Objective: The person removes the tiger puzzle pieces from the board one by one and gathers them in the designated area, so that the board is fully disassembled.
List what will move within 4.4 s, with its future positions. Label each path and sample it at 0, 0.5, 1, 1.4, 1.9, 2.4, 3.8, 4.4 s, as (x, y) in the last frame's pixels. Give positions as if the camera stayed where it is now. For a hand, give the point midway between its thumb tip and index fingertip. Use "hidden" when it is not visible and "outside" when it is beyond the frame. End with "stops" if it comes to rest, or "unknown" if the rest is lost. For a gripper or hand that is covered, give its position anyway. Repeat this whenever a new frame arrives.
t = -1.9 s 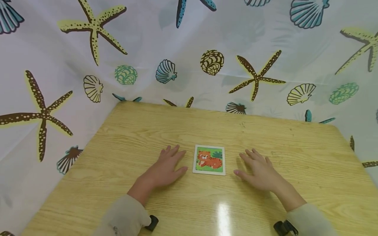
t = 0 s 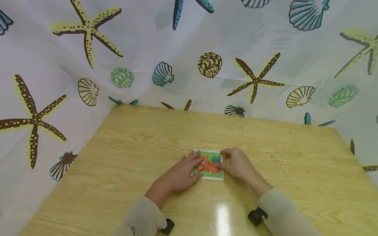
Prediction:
green puzzle piece with teal leaves: (216, 157) (216, 157) (216, 157) (216, 157) (216, 157) (215, 157) (226, 156) (230, 157)
right hand: (206, 155) (205, 155) (205, 154) (205, 153) (205, 153) (205, 151) (213, 150) (218, 151)

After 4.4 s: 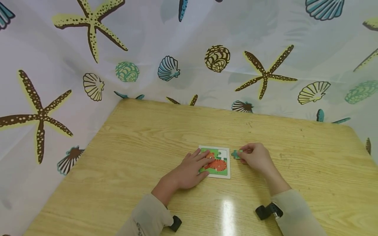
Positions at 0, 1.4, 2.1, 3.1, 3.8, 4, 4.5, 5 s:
right hand: (224, 148) (221, 151) (212, 155) stops

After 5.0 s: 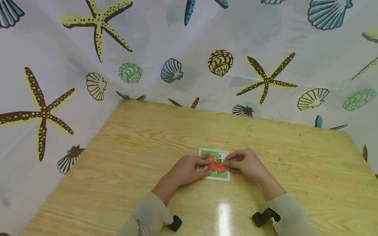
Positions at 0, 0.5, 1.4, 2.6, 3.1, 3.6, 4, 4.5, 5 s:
orange puzzle piece with tiger's back: (222, 165) (221, 164) (228, 163) (245, 159) (249, 160) (249, 159) (249, 160) (248, 160) hidden
right hand: (213, 157) (213, 157) (219, 155) (234, 151) (236, 152) (237, 154) (237, 154) (234, 152) (227, 156)

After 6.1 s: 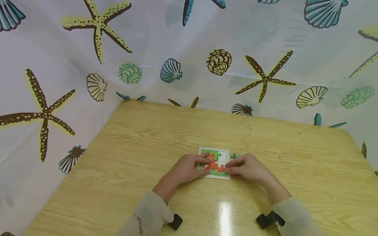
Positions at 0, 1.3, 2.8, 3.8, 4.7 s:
orange and green corner puzzle piece: (222, 171) (223, 170) (227, 169) (237, 165) (248, 162)
right hand: (212, 163) (211, 165) (215, 161) (225, 157) (232, 153)

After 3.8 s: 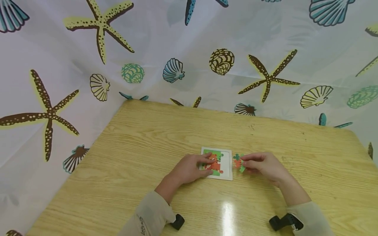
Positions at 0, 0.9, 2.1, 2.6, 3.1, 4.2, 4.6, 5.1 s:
orange and green corner puzzle piece: (239, 165) (251, 162) (263, 159) (266, 161) (268, 161) hidden hidden (268, 162)
right hand: (227, 157) (234, 153) (247, 150) (249, 152) (251, 154) (237, 149) (231, 149) (217, 151)

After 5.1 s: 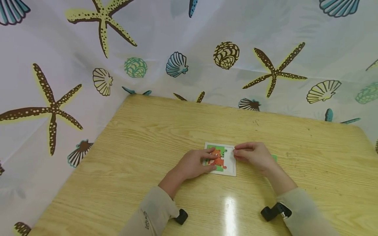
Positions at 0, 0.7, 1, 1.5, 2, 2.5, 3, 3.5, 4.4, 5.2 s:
green puzzle piece with tiger's ear: (221, 149) (221, 149) (221, 149) (220, 148) (220, 148) (222, 150) (226, 151) (228, 153) (241, 159) (244, 164)
right hand: (220, 147) (215, 146) (214, 145) (213, 144) (213, 144) (215, 142) (218, 145) (219, 147) (230, 152) (232, 157)

